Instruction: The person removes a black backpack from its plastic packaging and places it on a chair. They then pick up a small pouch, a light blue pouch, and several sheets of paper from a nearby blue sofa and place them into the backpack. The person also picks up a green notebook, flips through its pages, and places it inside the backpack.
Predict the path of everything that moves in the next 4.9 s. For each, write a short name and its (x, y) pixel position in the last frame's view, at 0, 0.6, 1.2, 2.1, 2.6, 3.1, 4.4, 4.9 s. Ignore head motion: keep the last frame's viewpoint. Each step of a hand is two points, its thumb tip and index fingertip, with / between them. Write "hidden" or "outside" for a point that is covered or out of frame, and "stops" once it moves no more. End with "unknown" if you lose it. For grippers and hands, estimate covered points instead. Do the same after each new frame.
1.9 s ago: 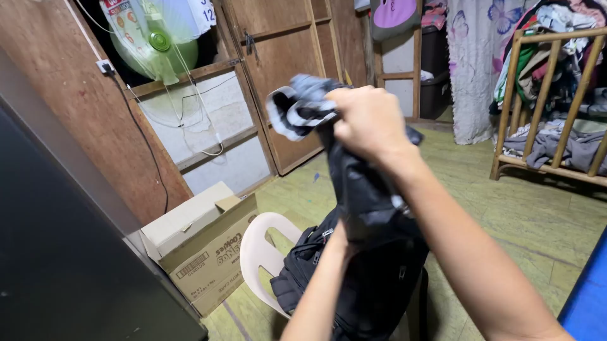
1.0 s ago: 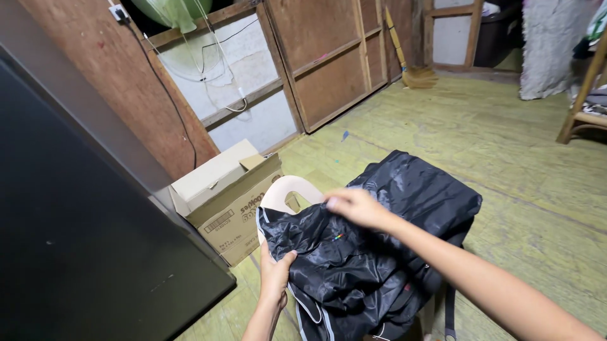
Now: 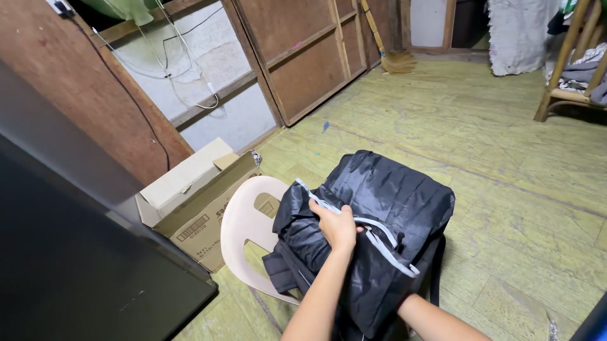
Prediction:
black raincoat: (372, 232) (373, 230) (374, 231) (373, 236) (382, 225) (381, 225) (375, 224) (382, 235)
left hand: (344, 207)/(310, 199) (348, 229)/(337, 193) (335, 219)/(310, 213) (341, 216)/(320, 217) (408, 198)/(413, 168) (387, 191)/(378, 174) (326, 257)/(354, 231) (348, 254)/(368, 226)
right hand: (368, 245)/(350, 241) (371, 238)/(354, 232) (384, 235)/(367, 229) (366, 226)/(369, 208) (380, 231)/(379, 221) (378, 230)/(375, 216) (428, 291)/(397, 242) (414, 265)/(417, 228)

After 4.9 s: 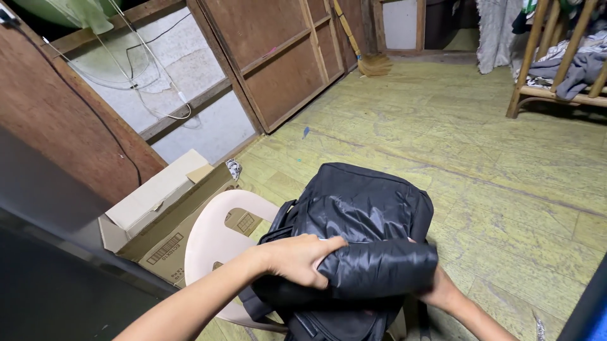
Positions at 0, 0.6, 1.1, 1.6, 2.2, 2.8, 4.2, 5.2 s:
black raincoat: (360, 254) (347, 215) (353, 221) (366, 223) (354, 230) (354, 232) (349, 233) (362, 221)
left hand: (323, 283)/(344, 248) (291, 247)/(298, 222) (316, 225)/(307, 239) (345, 197)/(299, 172) (365, 219)/(347, 194) (345, 211)/(337, 193) (325, 252)/(336, 250) (341, 240)/(301, 214)
right hand: (396, 282)/(397, 242) (390, 226)/(389, 219) (401, 213)/(404, 224) (400, 219)/(405, 227) (385, 209)/(391, 192) (355, 209)/(359, 191) (363, 239)/(370, 213) (394, 235)/(388, 221)

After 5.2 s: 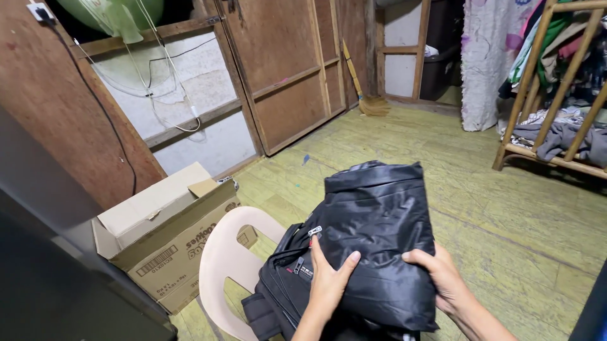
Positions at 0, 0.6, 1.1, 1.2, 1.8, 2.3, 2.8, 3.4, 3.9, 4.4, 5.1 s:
black raincoat: (379, 242) (368, 268) (424, 293) (432, 309) (468, 298) (482, 293) (508, 285) (431, 325) (368, 305) (364, 299) hidden
black backpack: (299, 279) (299, 279) (299, 279) (299, 279) (331, 271) (358, 258) (363, 265) (354, 251) (376, 268) (386, 261) (396, 256)
left hand: (361, 256)/(321, 229) (352, 273)/(337, 260) (397, 310)/(387, 288) (396, 314)/(388, 291) (288, 293)/(290, 280) (331, 227)/(332, 216) (334, 176)/(331, 164) (351, 171)/(345, 161) (350, 264)/(343, 237) (339, 193)/(328, 192) (382, 233)/(379, 227)
right hand: (409, 257)/(402, 244) (350, 301)/(337, 265) (405, 322)/(379, 268) (405, 326)/(380, 274) (488, 281)/(488, 267) (517, 284)/(504, 288) (554, 295)/(534, 294) (463, 314)/(450, 310) (404, 268)/(393, 267) (405, 270)/(398, 270) (352, 233)/(347, 230)

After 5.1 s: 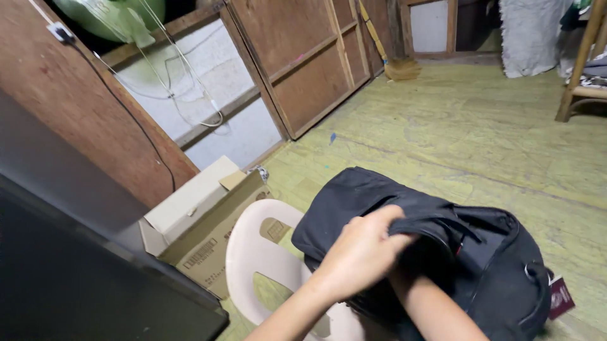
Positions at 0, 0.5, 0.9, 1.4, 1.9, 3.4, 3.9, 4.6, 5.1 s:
black backpack: (422, 251) (401, 272) (401, 280) (547, 247) stops
left hand: (399, 235)/(396, 226) (394, 258)/(385, 248) (388, 268)/(378, 260) outside/(527, 290) outside outside unknown
right hand: (376, 223)/(370, 220) (421, 276)/(418, 274) (498, 296)/(491, 286) (525, 307)/(505, 264) outside unknown

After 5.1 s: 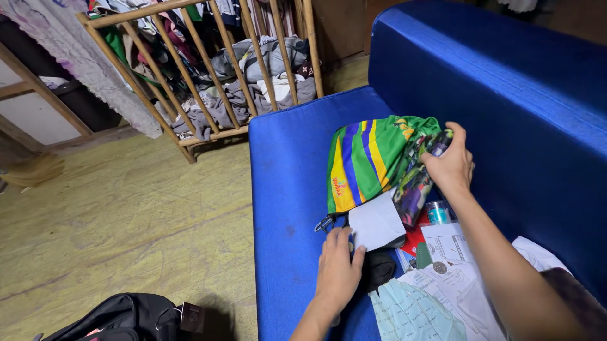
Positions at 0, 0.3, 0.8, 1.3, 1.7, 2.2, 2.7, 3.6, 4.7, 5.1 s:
black backpack: (114, 320) (114, 320) (114, 320) (114, 320) (114, 320) (114, 320) (114, 320) outside outside outside
floral wallet: (417, 178) (391, 199) (311, 238) (323, 247) (307, 254) (228, 321) outside outside hidden hidden
left hand: (363, 249)/(348, 227) (395, 253)/(355, 207) (315, 244)/(300, 226) (310, 247)/(311, 237) (280, 251)/(294, 249) outside outside outside outside outside
right hand: (424, 157)/(451, 125) (377, 163)/(387, 129) (366, 180)/(363, 174) (388, 210)/(395, 198) (302, 241)/(313, 216) (218, 296)/(219, 297) outside outside outside outside

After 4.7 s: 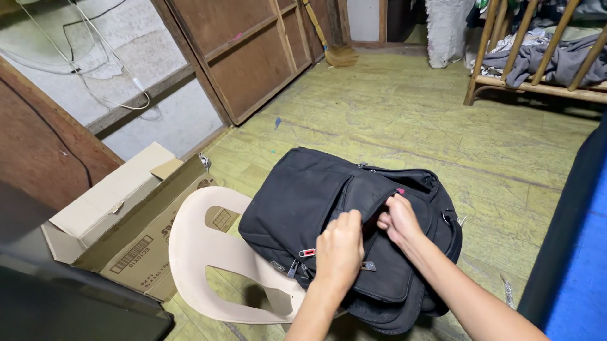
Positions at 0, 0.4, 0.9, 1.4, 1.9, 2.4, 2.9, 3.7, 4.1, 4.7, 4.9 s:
black backpack: (343, 232) (341, 237) (346, 232) (340, 232) (415, 202) stops
left hand: (356, 224)/(351, 223) (352, 223)/(348, 221) (362, 227)/(356, 225) (374, 260)/(363, 237) (380, 276)/(380, 246) (473, 324)/(471, 281) outside outside outside outside outside
right hand: (381, 193)/(380, 196) (367, 185)/(366, 192) (379, 193)/(375, 188) (387, 221)/(380, 203) (389, 250)/(398, 230) (469, 238)/(473, 220) outside outside outside outside outside

